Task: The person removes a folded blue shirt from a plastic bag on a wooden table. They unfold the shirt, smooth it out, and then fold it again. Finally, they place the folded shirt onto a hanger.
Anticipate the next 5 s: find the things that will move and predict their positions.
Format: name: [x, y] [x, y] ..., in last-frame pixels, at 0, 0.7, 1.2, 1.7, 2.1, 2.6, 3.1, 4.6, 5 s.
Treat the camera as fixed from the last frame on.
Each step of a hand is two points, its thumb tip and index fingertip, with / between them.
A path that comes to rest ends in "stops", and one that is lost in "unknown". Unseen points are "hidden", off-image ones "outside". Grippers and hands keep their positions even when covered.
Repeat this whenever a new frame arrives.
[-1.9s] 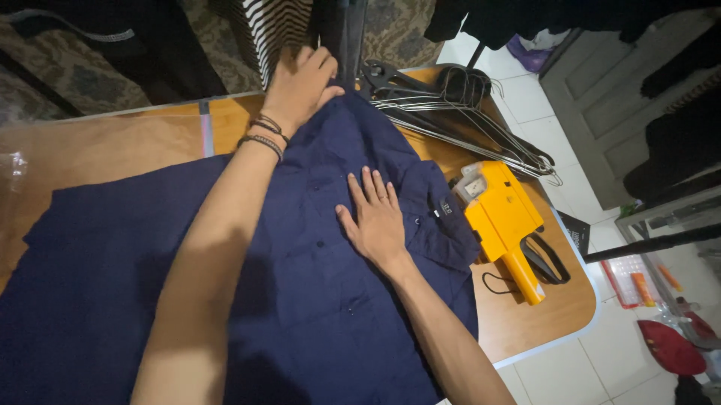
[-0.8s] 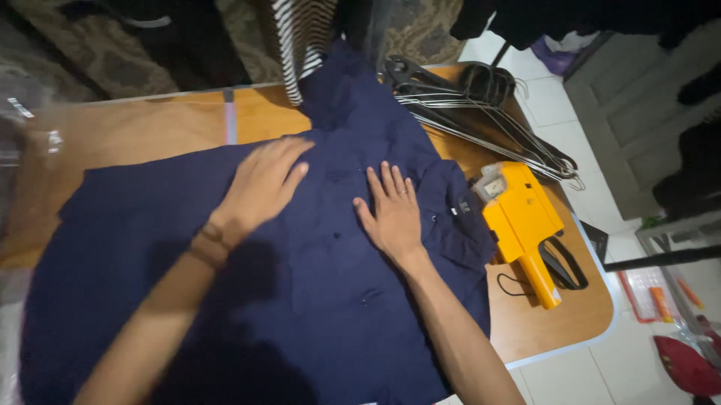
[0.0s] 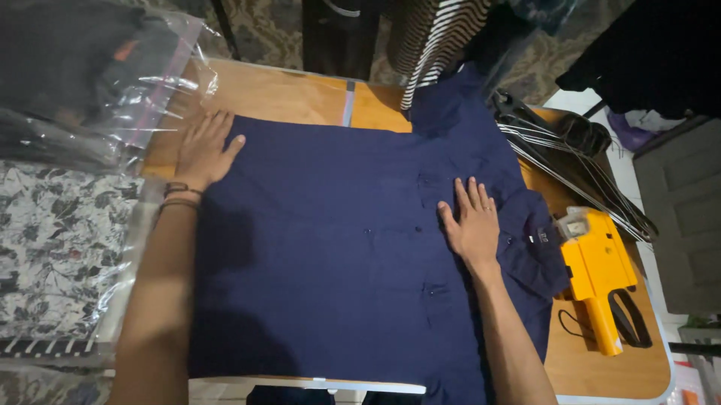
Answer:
left hand: [243, 139]/[229, 111] [304, 189]/[307, 171] [359, 322]/[338, 277] [359, 328]/[340, 282] [358, 324]/[339, 278] [358, 326]/[339, 280] [308, 329]/[282, 282] [260, 203]/[234, 173] [248, 190]/[210, 168]
right hand: [441, 204]/[459, 179] [445, 205]/[463, 183] [374, 283]/[373, 246] [378, 275]/[381, 237] [469, 293]/[477, 261] [485, 304]/[495, 275] [458, 319]/[472, 283] [381, 242]/[394, 208] [381, 243]/[395, 208]

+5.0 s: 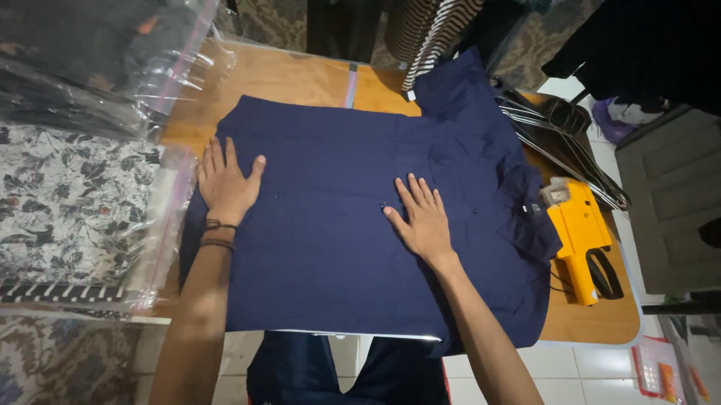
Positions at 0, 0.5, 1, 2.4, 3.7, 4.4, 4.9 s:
left hand: [260, 159]/[225, 137] [316, 148]/[296, 119] [330, 140]/[308, 113] [437, 210]/[435, 212] [431, 218]/[434, 211] [455, 219]/[443, 189] [433, 219]/[433, 196]
right hand: [386, 209]/[399, 179] [395, 206]/[407, 184] [472, 214]/[486, 195] [522, 231]/[530, 228] [501, 202]/[505, 191] [460, 249]/[458, 233] [487, 247]/[493, 236]

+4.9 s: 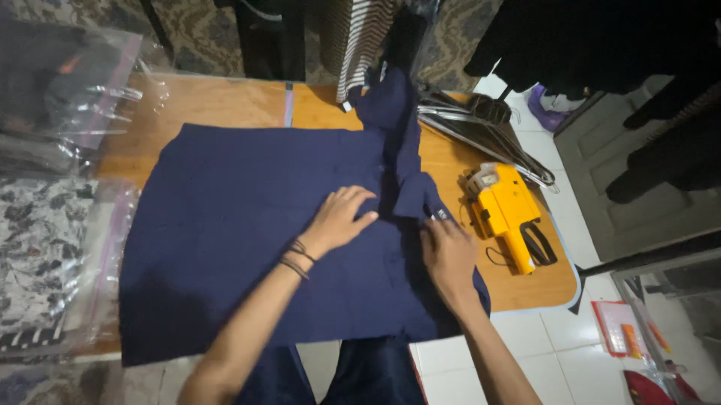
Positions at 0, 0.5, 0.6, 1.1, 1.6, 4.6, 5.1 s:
navy blue short-sleeved button-up shirt: [304, 223] [316, 217] [316, 215] [323, 219] [328, 232] [404, 230] [336, 243]
left hand: [372, 212]/[370, 191] [310, 296]/[295, 253] [311, 298]/[296, 256] [312, 290]/[304, 254] [340, 122]/[356, 73] [136, 19]/outside [191, 119]/[185, 114]
right hand: [424, 231]/[428, 220] [436, 215]/[460, 197] [439, 206]/[456, 194] [421, 129]/[431, 96] [420, 159]/[402, 113] [598, 30]/[605, 39] [455, 103]/[467, 105]

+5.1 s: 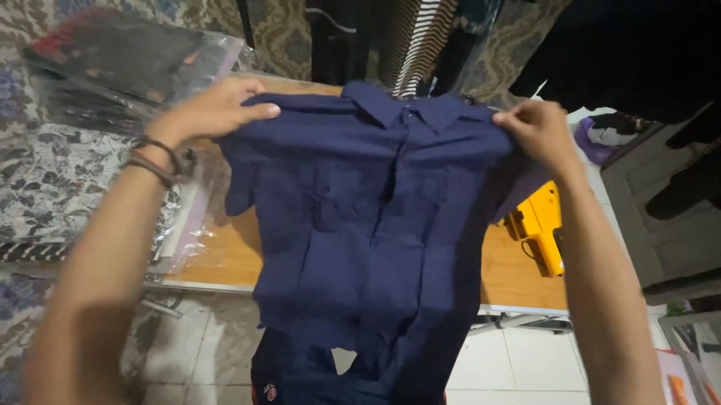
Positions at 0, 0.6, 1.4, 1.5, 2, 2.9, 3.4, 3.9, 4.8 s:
navy blue short-sleeved button-up shirt: [377, 231] [364, 238] [363, 244] [363, 243] [364, 252] [365, 245] stops
left hand: [276, 113]/[271, 111] [293, 131]/[284, 118] [312, 156]/[321, 133] [334, 154]/[348, 132] [351, 176]/[360, 171] [349, 176]/[351, 165] [353, 190]/[346, 156] [356, 190]/[349, 161] [361, 215]/[366, 198]
right hand: [497, 120]/[509, 123] [447, 145]/[451, 139] [431, 177]/[432, 154] [422, 179]/[416, 148] [399, 188]/[392, 167] [390, 184]/[400, 163] [378, 190]/[404, 163] [382, 174]/[386, 166] [376, 205]/[379, 205]

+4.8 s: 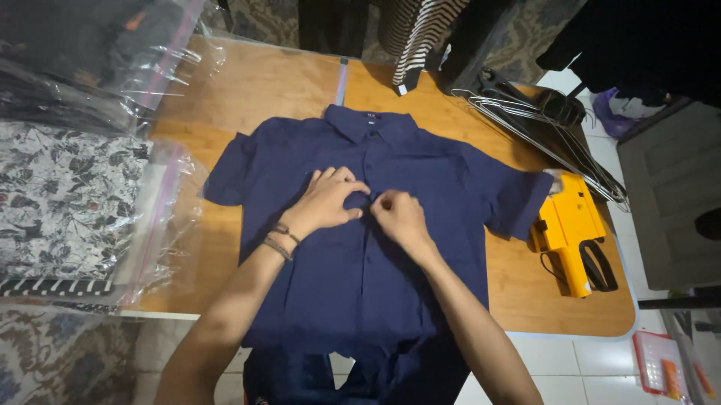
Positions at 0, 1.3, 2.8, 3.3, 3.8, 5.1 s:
left hand: [360, 217]/[365, 196] [368, 130]/[378, 116] [376, 140]/[376, 133] [375, 138]/[375, 134] [364, 122]/[361, 118] [369, 167]/[368, 160]
right hand: [377, 203]/[380, 202] [385, 131]/[385, 124] [382, 142]/[382, 139] [380, 143]/[383, 141] [403, 142]/[409, 142] [381, 163]/[382, 159]

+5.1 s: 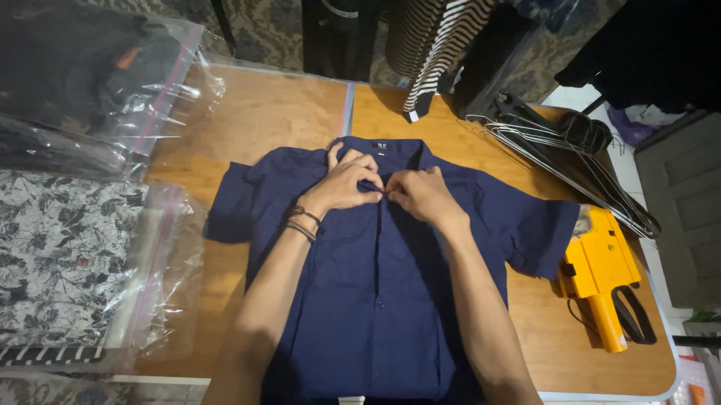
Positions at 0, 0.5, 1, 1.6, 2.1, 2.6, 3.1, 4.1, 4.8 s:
left hand: [378, 202]/[376, 194] [381, 209]/[378, 195] [376, 207]/[379, 196] [378, 207]/[377, 197] [376, 206]/[374, 200] [376, 202]/[374, 196] [364, 193]/[360, 192] [396, 236]/[405, 215] [432, 261]/[435, 230]
right hand: [390, 197]/[391, 192] [394, 198]/[394, 198] [390, 200]/[396, 202] [392, 196]/[393, 191] [387, 195]/[391, 195] [385, 196]/[393, 195] [420, 218]/[428, 212] [456, 260]/[469, 231] [471, 287]/[489, 255]

